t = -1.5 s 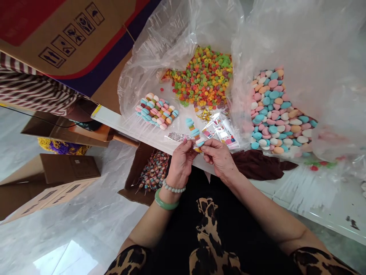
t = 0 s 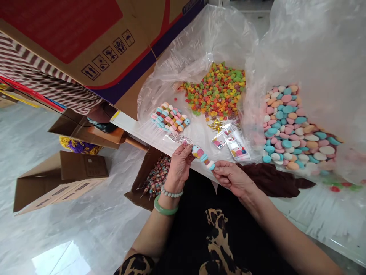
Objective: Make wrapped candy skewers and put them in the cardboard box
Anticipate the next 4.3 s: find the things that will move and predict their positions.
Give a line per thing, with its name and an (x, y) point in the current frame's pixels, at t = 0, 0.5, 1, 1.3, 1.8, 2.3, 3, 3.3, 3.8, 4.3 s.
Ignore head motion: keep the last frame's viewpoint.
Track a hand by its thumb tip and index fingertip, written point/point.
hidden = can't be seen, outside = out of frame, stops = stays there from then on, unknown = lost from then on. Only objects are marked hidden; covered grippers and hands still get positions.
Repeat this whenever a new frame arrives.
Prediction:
blue, white and brown marshmallow skewer: (202, 157) (202, 156) (203, 155) (201, 152) (203, 153) (203, 154) (205, 155) (203, 155) (206, 155) (209, 152)
clear printed candy wrapper: (181, 141) (184, 140) (186, 143) (187, 142) (186, 143) (185, 145) (191, 142) (189, 142) (189, 143) (195, 141)
left hand: (191, 146)/(190, 147) (195, 147)/(197, 147) (196, 147)/(197, 151) (201, 150)/(202, 155) (203, 149)/(205, 150) (201, 153)/(207, 150) (198, 151)/(208, 144) (193, 144)/(197, 144) (200, 146)/(203, 145) (209, 150)/(210, 150)
right hand: (213, 170)/(216, 172) (213, 167)/(216, 170) (218, 167)/(213, 170) (210, 166)/(212, 168) (214, 164)/(210, 169) (216, 167)/(213, 160) (211, 168)/(207, 156) (213, 167)/(207, 154) (214, 165)/(206, 156) (213, 164)/(212, 156)

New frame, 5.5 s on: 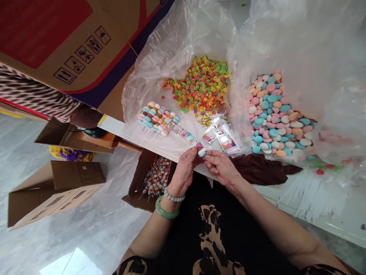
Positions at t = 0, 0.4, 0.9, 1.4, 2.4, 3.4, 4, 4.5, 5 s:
blue, white and brown marshmallow skewer: (194, 144) (194, 143) (196, 142) (194, 145) (192, 148) (193, 147) (194, 145) (192, 142) (188, 139)
left hand: (199, 148)/(202, 149) (196, 151)/(196, 152) (198, 153)/(199, 156) (189, 143)/(193, 146) (192, 144)/(197, 146) (192, 144)/(202, 147) (196, 145)/(203, 148) (204, 147)/(206, 148) (185, 142)/(194, 144)
right hand: (204, 157)/(206, 159) (204, 156)/(206, 159) (205, 156)/(207, 158) (205, 157)/(206, 160) (208, 160)/(199, 150) (205, 160)/(196, 155) (203, 155)/(202, 159) (205, 152)/(203, 156) (206, 157)/(207, 162)

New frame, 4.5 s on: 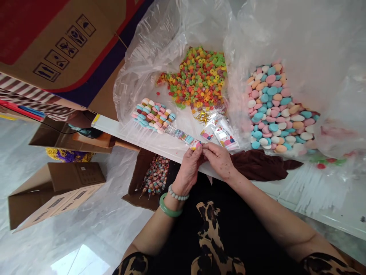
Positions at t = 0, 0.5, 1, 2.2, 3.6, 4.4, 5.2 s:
blue, white and brown marshmallow skewer: (188, 140) (185, 137) (185, 135) (187, 144) (179, 143) (181, 135) (174, 139)
clear printed candy wrapper: (184, 137) (183, 135) (184, 134) (186, 143) (179, 143) (181, 135) (174, 139)
left hand: (201, 145)/(204, 146) (181, 140)/(191, 142) (192, 146)/(195, 145) (193, 155)/(196, 158) (192, 149)/(195, 149) (191, 154)/(192, 150) (192, 148)/(194, 149)
right hand: (203, 150)/(200, 154) (204, 155)/(205, 160) (199, 155)/(201, 160) (200, 156)/(202, 160) (202, 158)/(197, 158) (202, 158)/(199, 162) (200, 160)/(197, 164)

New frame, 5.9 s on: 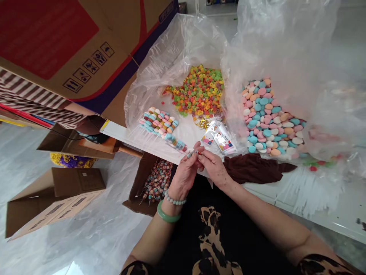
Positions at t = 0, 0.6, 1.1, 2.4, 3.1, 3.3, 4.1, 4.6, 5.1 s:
blue, white and brown marshmallow skewer: (177, 144) (181, 144) (186, 147) (173, 137) (194, 132) (197, 131) (197, 134) (212, 180) (191, 132)
clear printed candy wrapper: (177, 144) (181, 144) (186, 147) (173, 135) (195, 130) (197, 129) (197, 132) (214, 182) (191, 130)
gold twist tie: hidden hidden hidden hidden (215, 124) (217, 126) (195, 147) (192, 172) (191, 146)
left hand: (196, 151)/(201, 146) (192, 147)/(198, 148) (198, 159)/(200, 160) (174, 148)/(175, 154) (192, 144)/(191, 149) (194, 145)/(194, 149) (195, 147)/(194, 155) (194, 172)/(193, 177) (191, 155)/(191, 154)
right hand: (198, 157)/(197, 160) (195, 162)/(191, 160) (199, 157)/(200, 162) (203, 122)/(201, 124) (216, 122)/(216, 123) (219, 124)/(219, 124) (197, 150)/(193, 147) (195, 177)/(192, 174) (190, 148)/(193, 160)

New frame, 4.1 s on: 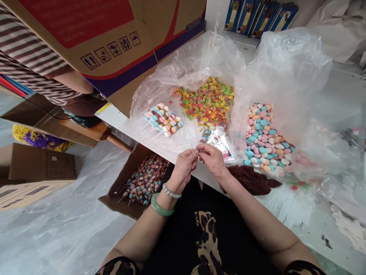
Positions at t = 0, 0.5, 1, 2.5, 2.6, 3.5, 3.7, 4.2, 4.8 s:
blue, white and brown marshmallow skewer: (204, 138) (217, 183) (202, 135) hidden hidden hidden hidden hidden hidden
clear printed candy wrapper: (204, 137) (218, 185) (203, 133) hidden hidden hidden hidden hidden hidden
gold twist tie: (198, 150) (197, 173) (200, 148) hidden hidden hidden hidden hidden hidden
clear printed candy wrapper: hidden hidden hidden (217, 136) (209, 136) (180, 140) (177, 142) (146, 148) (156, 143)
left hand: (202, 150)/(197, 157) (201, 173)/(197, 178) (198, 156)/(198, 155) (205, 137)/(206, 147) (207, 132)/(208, 142) (186, 134)/(184, 141) (177, 133)/(181, 140) (147, 142)/(150, 144) (157, 139)/(160, 140)
right hand: (199, 153)/(196, 150) (200, 178)/(196, 175) (199, 150)/(200, 161) (215, 148)/(210, 147) (210, 152)/(203, 148) (188, 141)/(192, 146) (184, 145)/(187, 150) (166, 137)/(162, 137) (205, 149)/(195, 150)

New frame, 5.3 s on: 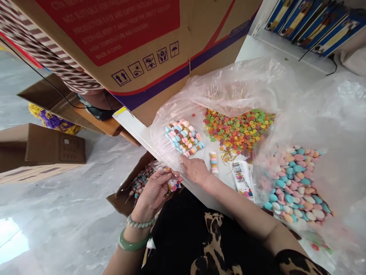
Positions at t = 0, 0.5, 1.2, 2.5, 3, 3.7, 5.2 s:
clear printed candy wrapper: (171, 180) (179, 175) (184, 172) (200, 162) (201, 155) (198, 152) (198, 155)
blue, orange and pink marshmallow skewer: hidden (210, 155) (206, 158) (211, 158) (224, 166) (218, 168) (216, 169)
left hand: (173, 174)/(174, 174) (179, 171)/(179, 171) (182, 167)/(181, 166) (212, 163)/(207, 165) (197, 149)/(200, 153) (195, 149)/(195, 149) (197, 152)/(194, 152)
right hand: (183, 166)/(182, 163) (226, 163)/(222, 162) (214, 164)/(212, 163) (220, 172)/(220, 173) (239, 183)/(238, 188) (236, 188)/(230, 187) (232, 185)/(232, 190)

